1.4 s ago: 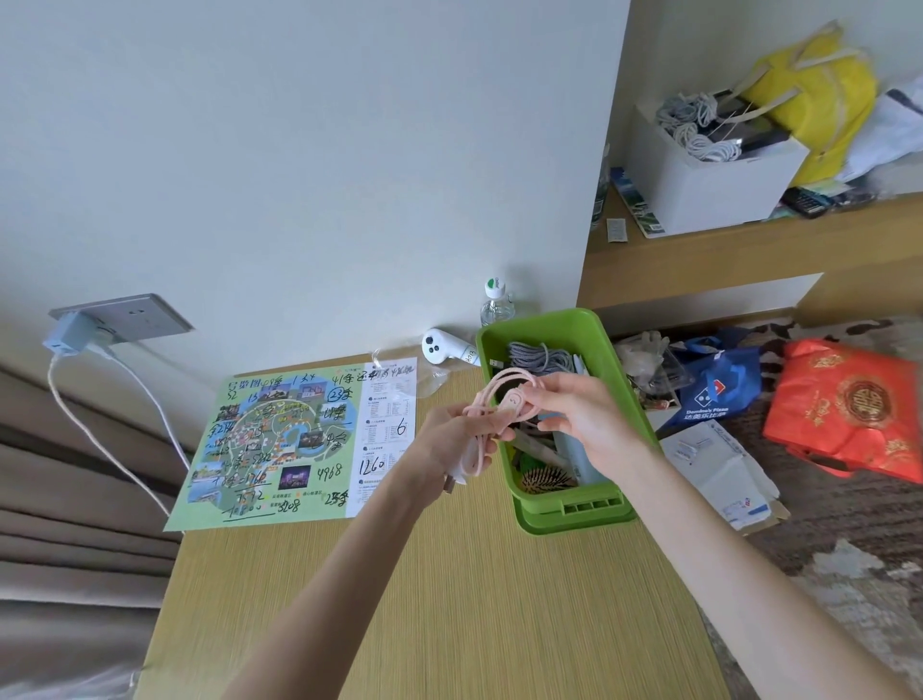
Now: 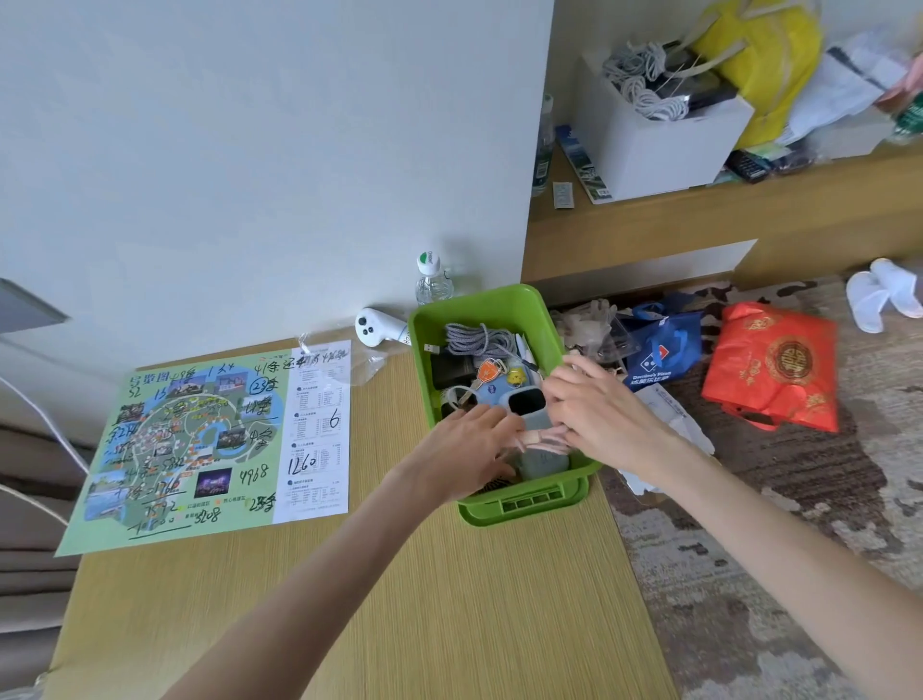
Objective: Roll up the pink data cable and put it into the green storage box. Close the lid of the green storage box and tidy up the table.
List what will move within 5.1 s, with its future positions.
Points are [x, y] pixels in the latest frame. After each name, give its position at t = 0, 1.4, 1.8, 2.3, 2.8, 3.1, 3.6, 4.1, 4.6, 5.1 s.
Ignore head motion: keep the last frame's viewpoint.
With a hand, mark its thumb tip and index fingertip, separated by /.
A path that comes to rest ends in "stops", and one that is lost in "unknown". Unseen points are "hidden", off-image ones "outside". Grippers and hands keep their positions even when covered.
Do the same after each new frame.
pink data cable with white charger: [537, 440] [341, 579] [341, 579] [341, 579] [341, 579] [341, 579] [341, 579] hidden hidden hidden
green storage box: [498, 397] [381, 452] [326, 517] [328, 516] [331, 510] [333, 510] [357, 589] stops
green box lid: [525, 509] [525, 509] [525, 509] [525, 509] [447, 522] [400, 577] [310, 675] outside outside outside
left hand: [517, 461]/[521, 423] [301, 440]/[287, 399] [248, 517]/[234, 479] [249, 520]/[233, 484] [248, 520]/[231, 485] [245, 522]/[228, 486] [323, 445]/[329, 464] [221, 526]/[206, 494] [226, 564]/[203, 515] [225, 574]/[210, 520]
right hand: [559, 432]/[559, 427] [463, 453]/[464, 437] [405, 520]/[403, 516] [460, 545]/[472, 514] [446, 532]/[446, 504] [477, 447]/[488, 471] [492, 506]/[483, 536] [422, 564]/[427, 556] [388, 556]/[410, 534] [395, 565]/[419, 519]

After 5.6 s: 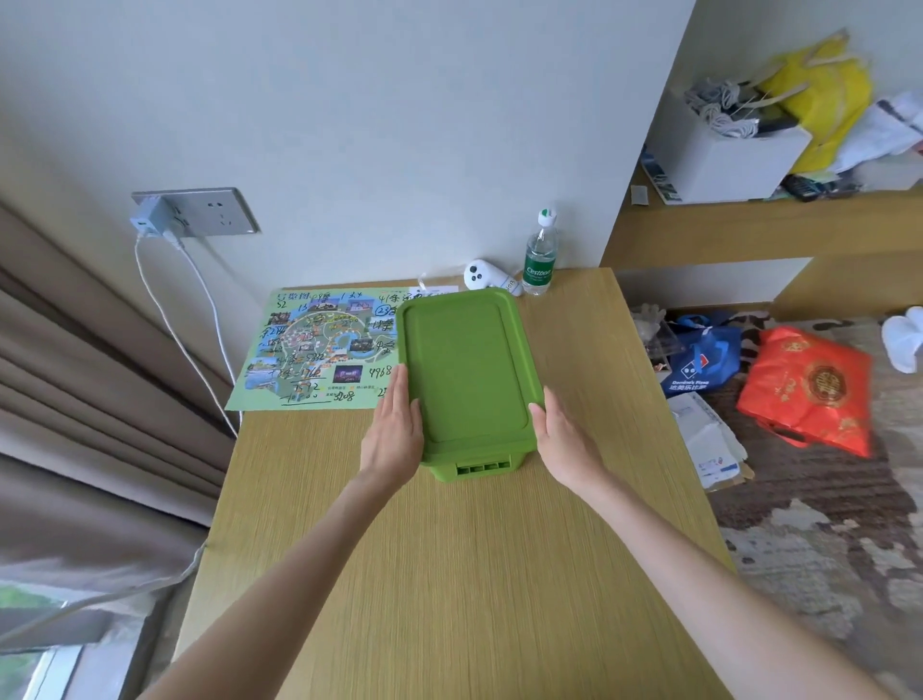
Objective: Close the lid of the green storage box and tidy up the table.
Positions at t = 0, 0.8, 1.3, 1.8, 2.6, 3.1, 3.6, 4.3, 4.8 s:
green storage box: [476, 460] [476, 460] [481, 417] [477, 409] [476, 466] [471, 468] [470, 464] [351, 352] [322, 314]
green box lid: [470, 374] [478, 389] [479, 391] [474, 389] [482, 430] [477, 431] [475, 428] [351, 313] [317, 280]
left hand: [414, 396]/[399, 360] [425, 315]/[424, 288] [436, 299]/[431, 300] [454, 295]/[431, 321] [382, 392]/[368, 436] [387, 383]/[383, 402] [388, 384]/[382, 413] [257, 286]/[251, 325] [234, 261]/[225, 291]
right hand: [532, 405]/[546, 381] [487, 329]/[504, 298] [509, 354]/[529, 337] [533, 415]/[542, 430] [559, 383]/[581, 382] [572, 416]/[576, 437] [566, 419]/[575, 438] [423, 281]/[435, 306] [376, 247]/[387, 273]

